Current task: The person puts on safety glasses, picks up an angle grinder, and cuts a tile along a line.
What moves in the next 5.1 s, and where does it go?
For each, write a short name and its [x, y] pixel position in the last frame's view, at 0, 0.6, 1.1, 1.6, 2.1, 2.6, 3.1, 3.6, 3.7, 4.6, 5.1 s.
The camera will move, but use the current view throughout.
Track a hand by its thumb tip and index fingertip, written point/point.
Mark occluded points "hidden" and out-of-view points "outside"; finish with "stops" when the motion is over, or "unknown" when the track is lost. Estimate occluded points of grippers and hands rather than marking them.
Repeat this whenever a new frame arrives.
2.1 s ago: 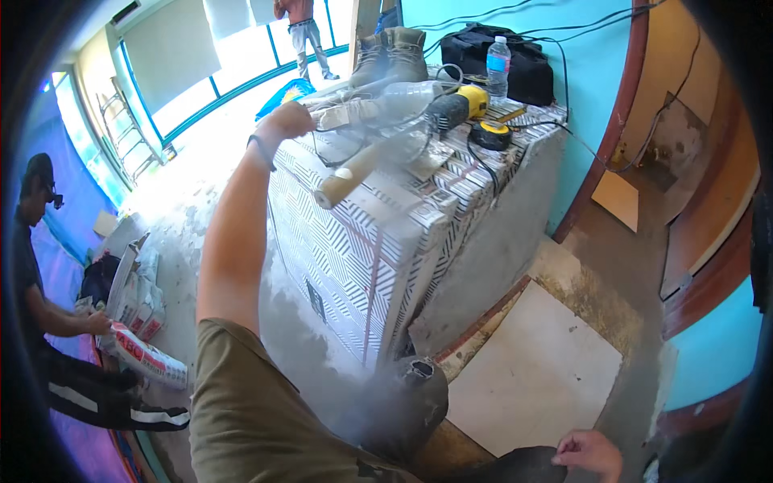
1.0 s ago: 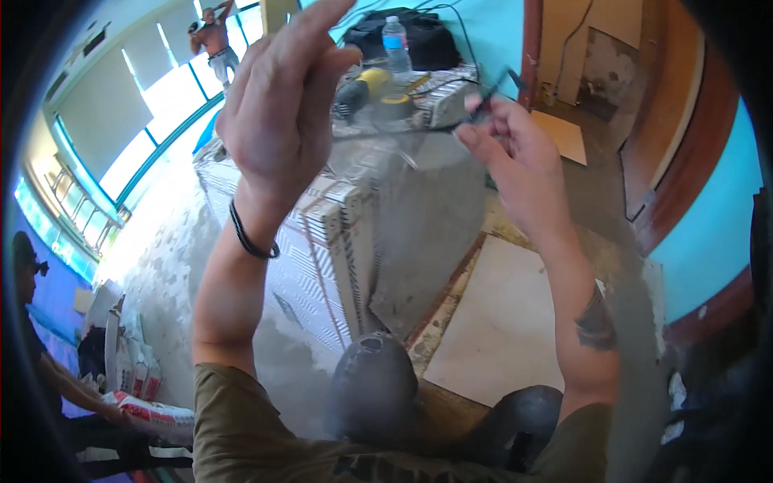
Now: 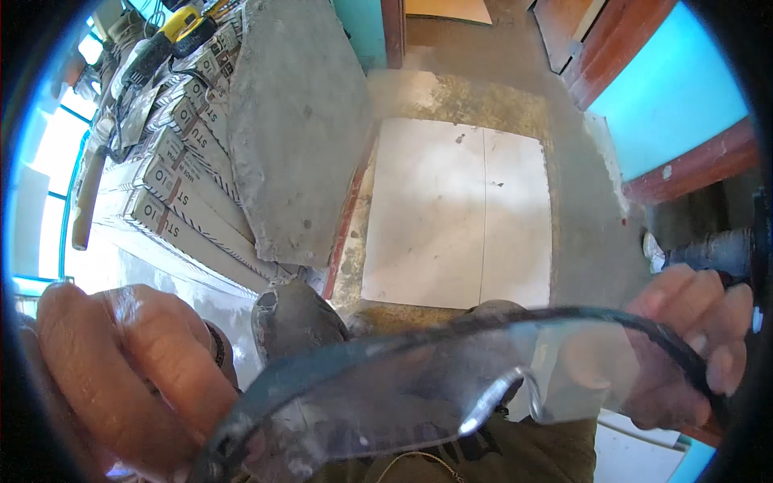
yellow and black angle grinder: [165, 40] [165, 40] [165, 40] [165, 40] [165, 40] [183, 18] [160, 3] hidden hidden [627, 135] [597, 121]
yellow and black tape measure: [194, 35] [194, 35] [194, 35] [194, 35] [194, 35] [194, 35] [194, 35] [194, 35] [194, 35] [194, 35] [190, 16]
right hand: [659, 439]/[700, 369] [681, 461]/[677, 451] unknown

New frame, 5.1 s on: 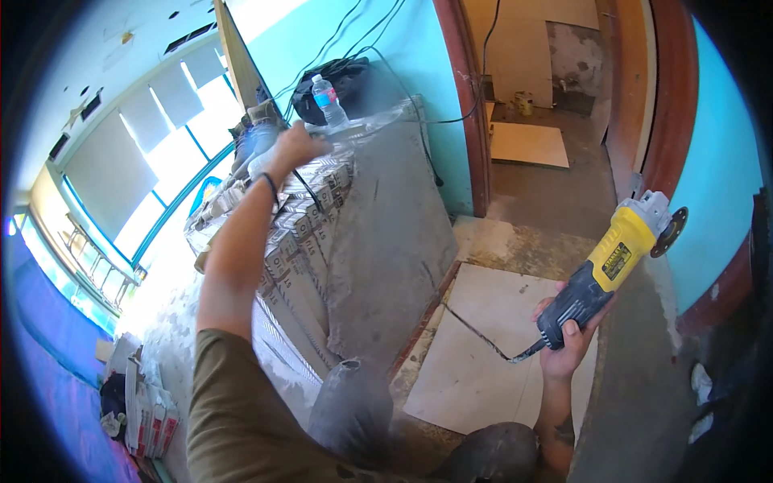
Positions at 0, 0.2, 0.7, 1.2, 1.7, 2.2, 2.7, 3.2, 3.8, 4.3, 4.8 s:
yellow and black angle grinder: [610, 266] [620, 269] [621, 302] [576, 369] [507, 343] [534, 354] [558, 379] [546, 382] [540, 371] [518, 360] [515, 371]
yellow and black tape measure: [314, 147] [332, 104] [310, 254] [302, 146] [302, 168] [302, 168] [302, 168] [302, 168] hidden hidden hidden
left hand: [332, 141]/[299, 122] [347, 115]/[321, 82] [301, 255]/[311, 237] [305, 150]/[283, 140] [507, 355]/[514, 358] [534, 368]/[535, 362] [562, 388]/[553, 382] [552, 390]/[545, 382] [544, 378]/[539, 369] [519, 360]/[514, 360] [517, 367]/[510, 372]
right hand: [570, 320]/[609, 276] [578, 317]/[619, 278] [584, 332]/[623, 307] [547, 414]/[583, 383] [500, 397]/[529, 360] [512, 399]/[535, 381] [522, 415]/[547, 403] [515, 420]/[539, 407] [515, 414]/[541, 395] [500, 402]/[518, 389] [494, 407]/[514, 397]

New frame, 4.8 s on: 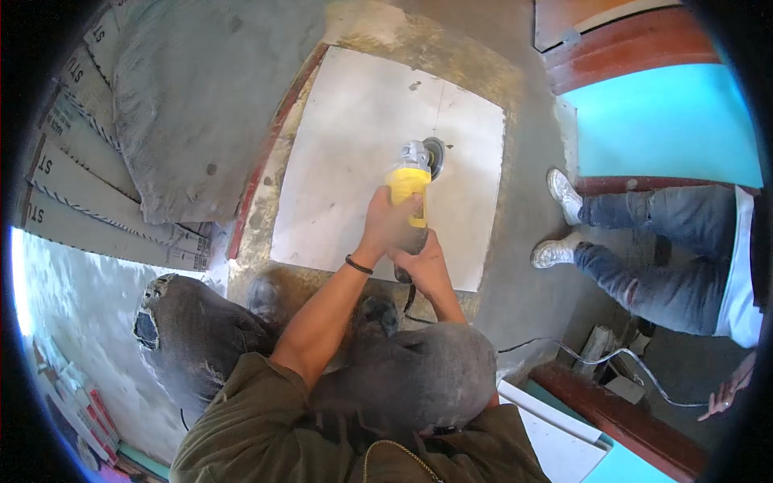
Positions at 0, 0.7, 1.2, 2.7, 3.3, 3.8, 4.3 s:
yellow and black angle grinder: [411, 193] [421, 202] [436, 148] [417, 96] [406, 94] [420, 89] [423, 90]
left hand: [417, 192]/[404, 194] [426, 198]/[414, 204] [438, 160]/[436, 153] [413, 103]/[418, 96] [410, 103]/[417, 96] [421, 100]/[423, 91] [425, 98]/[425, 90]
right hand: [393, 245]/[412, 228] [403, 251]/[421, 237] [414, 192]/[434, 179] [403, 144]/[432, 128] [457, 264]/[427, 240] [402, 118]/[425, 104] [405, 114]/[423, 109]

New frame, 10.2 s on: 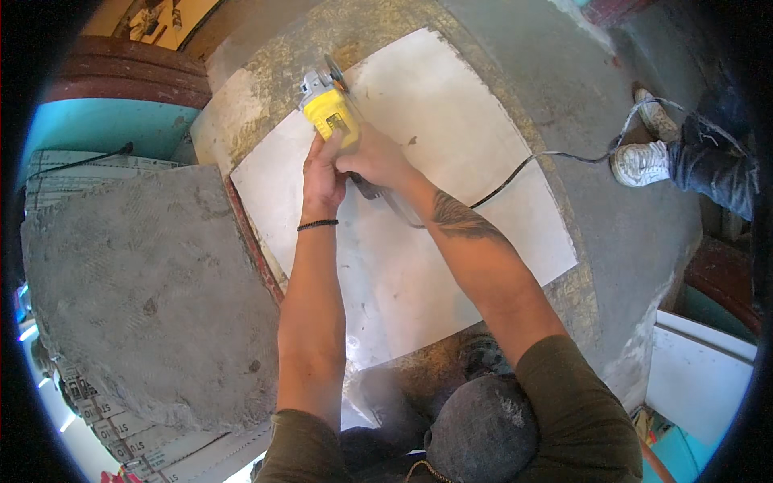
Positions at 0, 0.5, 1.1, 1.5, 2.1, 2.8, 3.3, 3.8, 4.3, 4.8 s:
left hand: [336, 127]/[338, 114] [335, 123]/[340, 114] [330, 119]/[337, 111] [337, 124]/[338, 112] [336, 121]/[347, 121] [333, 119]/[343, 118] [341, 126]/[349, 123] [340, 123]/[348, 123] [335, 119]/[344, 119] [343, 129]/[349, 125]

